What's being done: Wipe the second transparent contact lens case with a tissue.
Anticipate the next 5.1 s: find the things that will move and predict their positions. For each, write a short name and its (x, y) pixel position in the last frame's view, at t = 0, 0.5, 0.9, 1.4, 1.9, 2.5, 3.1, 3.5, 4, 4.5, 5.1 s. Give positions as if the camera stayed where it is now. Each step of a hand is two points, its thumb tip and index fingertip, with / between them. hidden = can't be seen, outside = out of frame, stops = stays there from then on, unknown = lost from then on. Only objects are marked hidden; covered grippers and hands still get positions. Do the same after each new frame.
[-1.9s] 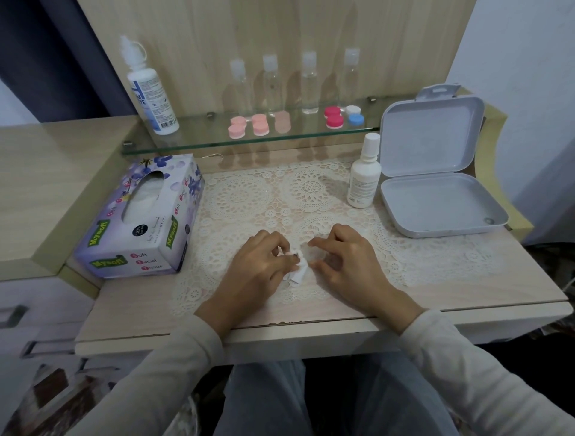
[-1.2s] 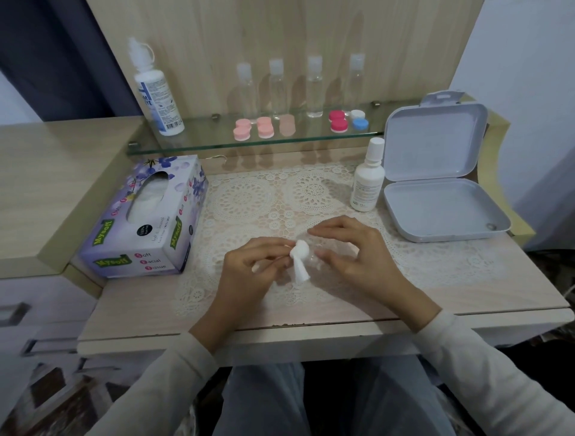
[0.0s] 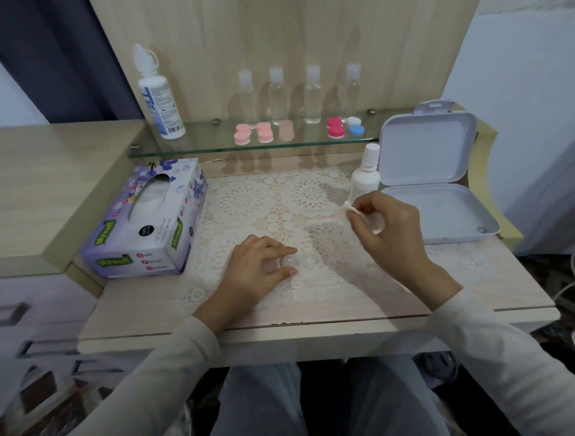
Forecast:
white tissue: (364, 216) (321, 263) (317, 258) (317, 260) (316, 261) (317, 264) (318, 262) (317, 262) (329, 255) (319, 257) (315, 255)
transparent contact lens case: (298, 262) (298, 264) (299, 263) (302, 264) (304, 266) (304, 266) (303, 267) (301, 266) (302, 262) (303, 244) (305, 227)
left hand: (301, 269)/(298, 247) (301, 268)/(298, 253) (300, 269)/(296, 253) (301, 271)/(297, 255) (304, 272)/(300, 256) (303, 273)/(298, 257) (303, 273)/(297, 257) (303, 272)/(296, 258) (305, 267)/(298, 255) (294, 240)/(294, 237) (308, 245)/(304, 241)
right hand: (349, 209)/(354, 212) (310, 259)/(313, 265) (313, 265)/(311, 262) (320, 258)/(315, 256) (317, 259)/(322, 260) (318, 266)/(316, 265) (320, 268)/(315, 267) (319, 268)/(314, 266) (324, 250)/(322, 251) (317, 251)/(318, 248) (314, 244)/(314, 237)

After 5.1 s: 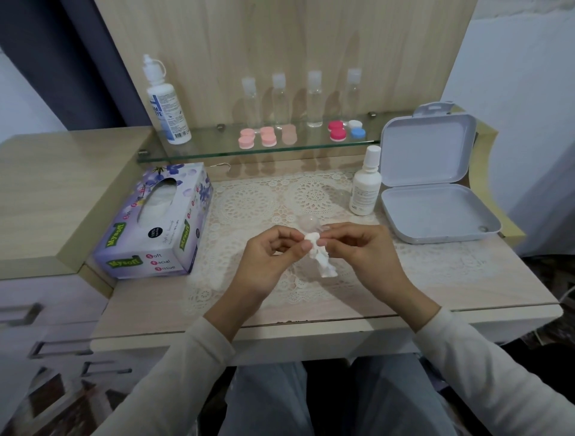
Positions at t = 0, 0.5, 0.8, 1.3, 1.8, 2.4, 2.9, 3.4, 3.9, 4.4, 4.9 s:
white tissue: (319, 254) (290, 255) (290, 254) (298, 257) (297, 256) (299, 251) (296, 248) (326, 256) (334, 248) (329, 253) (327, 253)
transparent contact lens case: (309, 227) (325, 233) (320, 241) (315, 243) (313, 239) (314, 235) (315, 230) (299, 230) (303, 233) (305, 239) (306, 237)
left hand: (312, 244)/(308, 240) (287, 238)/(285, 238) (300, 245)/(298, 240) (307, 246)/(310, 234) (307, 244)/(306, 232) (305, 236)/(307, 224) (308, 238)/(306, 217) (296, 229)/(295, 211) (298, 231)/(299, 212) (303, 238)/(306, 222) (303, 238)/(307, 223)
right hand: (318, 243)/(317, 237) (326, 240)/(321, 233) (322, 244)/(329, 238) (318, 246)/(316, 240) (317, 241)/(316, 234) (318, 235)/(317, 229) (302, 255)/(306, 251) (324, 241)/(339, 249) (320, 240)/(332, 236) (312, 240)/(320, 230) (308, 241)/(321, 231)

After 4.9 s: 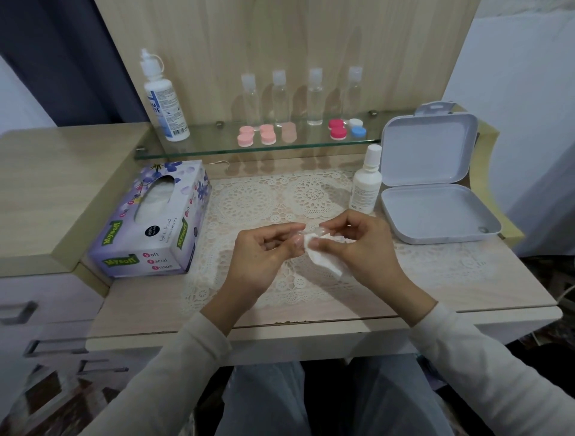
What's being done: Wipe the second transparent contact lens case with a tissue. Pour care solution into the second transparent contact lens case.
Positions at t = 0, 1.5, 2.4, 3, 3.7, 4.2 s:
white tissue: (326, 253) (348, 259) (142, 406) outside hidden hidden
transparent contact lens case: (305, 237) (309, 249) hidden hidden hidden hidden
left hand: (302, 238)/(306, 223) (310, 256)/(309, 238) (104, 405)/(109, 397) outside outside/(64, 421) (245, 283)/(245, 271)
right hand: (307, 241)/(321, 231) (330, 244)/(336, 240) (135, 400)/(129, 405) (123, 433)/(117, 435) outside/(102, 425) (297, 261)/(292, 249)

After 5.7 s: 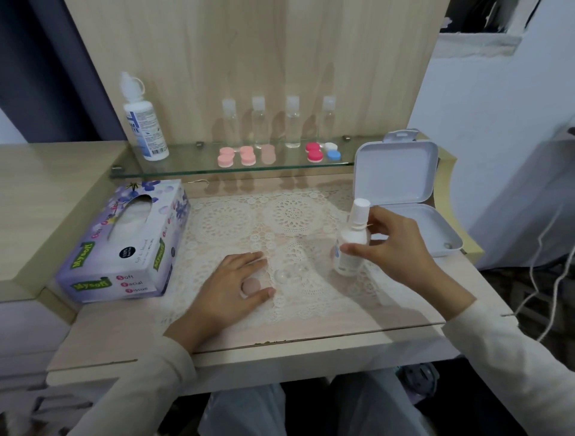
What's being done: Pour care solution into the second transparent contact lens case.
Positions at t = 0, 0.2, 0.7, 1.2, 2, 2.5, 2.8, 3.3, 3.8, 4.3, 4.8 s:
small white solution bottle: (350, 248) (345, 254) (338, 245) (338, 245) (338, 246) (337, 250) (344, 243) (330, 255) (321, 253) (316, 252) (327, 247)
white bottle cap: (360, 211) (352, 219) (343, 217) (343, 211) (304, 213) (233, 258) stops
left hand: (278, 290)/(270, 254) (282, 278)/(272, 250) (338, 214)/(363, 209) (348, 208)/(351, 192) (309, 221)/(308, 203) (250, 260)/(247, 242) (300, 287)/(289, 265) (301, 284)/(294, 266) (295, 286)/(291, 266) stops
right hand: (340, 247)/(351, 221) (330, 254)/(343, 226) (329, 260)/(338, 229) (327, 260)/(344, 225) (326, 260)/(345, 224) (326, 259)/(336, 231) (336, 263)/(341, 231) (344, 268)/(328, 237) (337, 263)/(314, 238) (334, 256)/(311, 238) (343, 257)/(320, 232)

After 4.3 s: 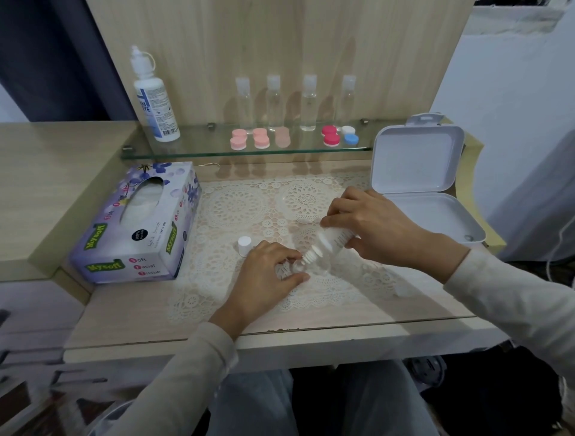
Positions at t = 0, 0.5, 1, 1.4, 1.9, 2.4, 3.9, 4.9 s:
small white solution bottle: (332, 240) (344, 235) (356, 238) (356, 238) (358, 238) (381, 225) (356, 241) (356, 241)
white bottle cap: (244, 245) (244, 245) (244, 245) (244, 245) (244, 245) (244, 245) (369, 202) (369, 202)
left hand: (310, 274)/(302, 254) (313, 274)/(305, 258) (310, 275)/(302, 258) (309, 275)/(302, 259) (309, 275)/(302, 257) (310, 275)/(303, 255) (367, 206)/(384, 190) (377, 214)/(376, 193)
right hand: (349, 245)/(326, 226) (358, 246)/(336, 220) (369, 245)/(346, 223) (370, 245)/(346, 224) (373, 247)/(350, 223) (369, 242)/(377, 201) (345, 250)/(367, 224) (344, 250)/(368, 224)

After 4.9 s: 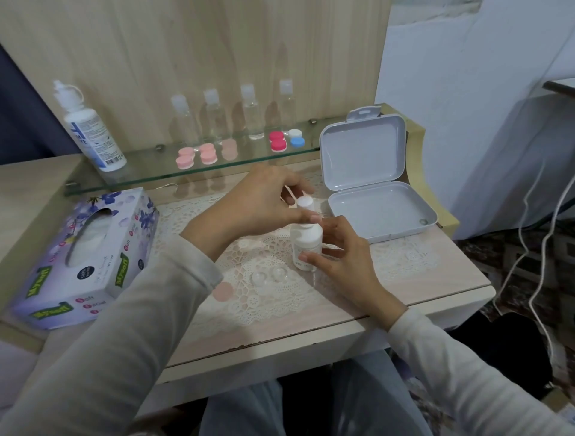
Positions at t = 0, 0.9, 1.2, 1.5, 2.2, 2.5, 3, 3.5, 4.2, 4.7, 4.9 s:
small white solution bottle: (306, 245) (321, 207) (317, 196) (315, 200) stops
white bottle cap: (305, 206) (327, 168) (320, 160) (314, 167) stops
round pink lens case lid: (223, 291) (223, 291) (223, 291) (223, 291) (223, 291) (223, 291) (256, 274) (262, 277) stops
left hand: (318, 216)/(316, 194) (209, 277)/(212, 264) (209, 278)/(211, 263) (211, 275)/(212, 261) (226, 277)/(219, 258) (234, 297)/(234, 276) (265, 277)/(264, 256) (276, 281)/(268, 263) (275, 286)/(272, 257) (268, 278)/(272, 269) (273, 282)/(273, 260)
right hand: (298, 254)/(315, 226) (311, 211)/(334, 184) (306, 200)/(326, 174) (304, 205)/(324, 178) (275, 269)/(277, 257) (274, 276)/(274, 261) stops

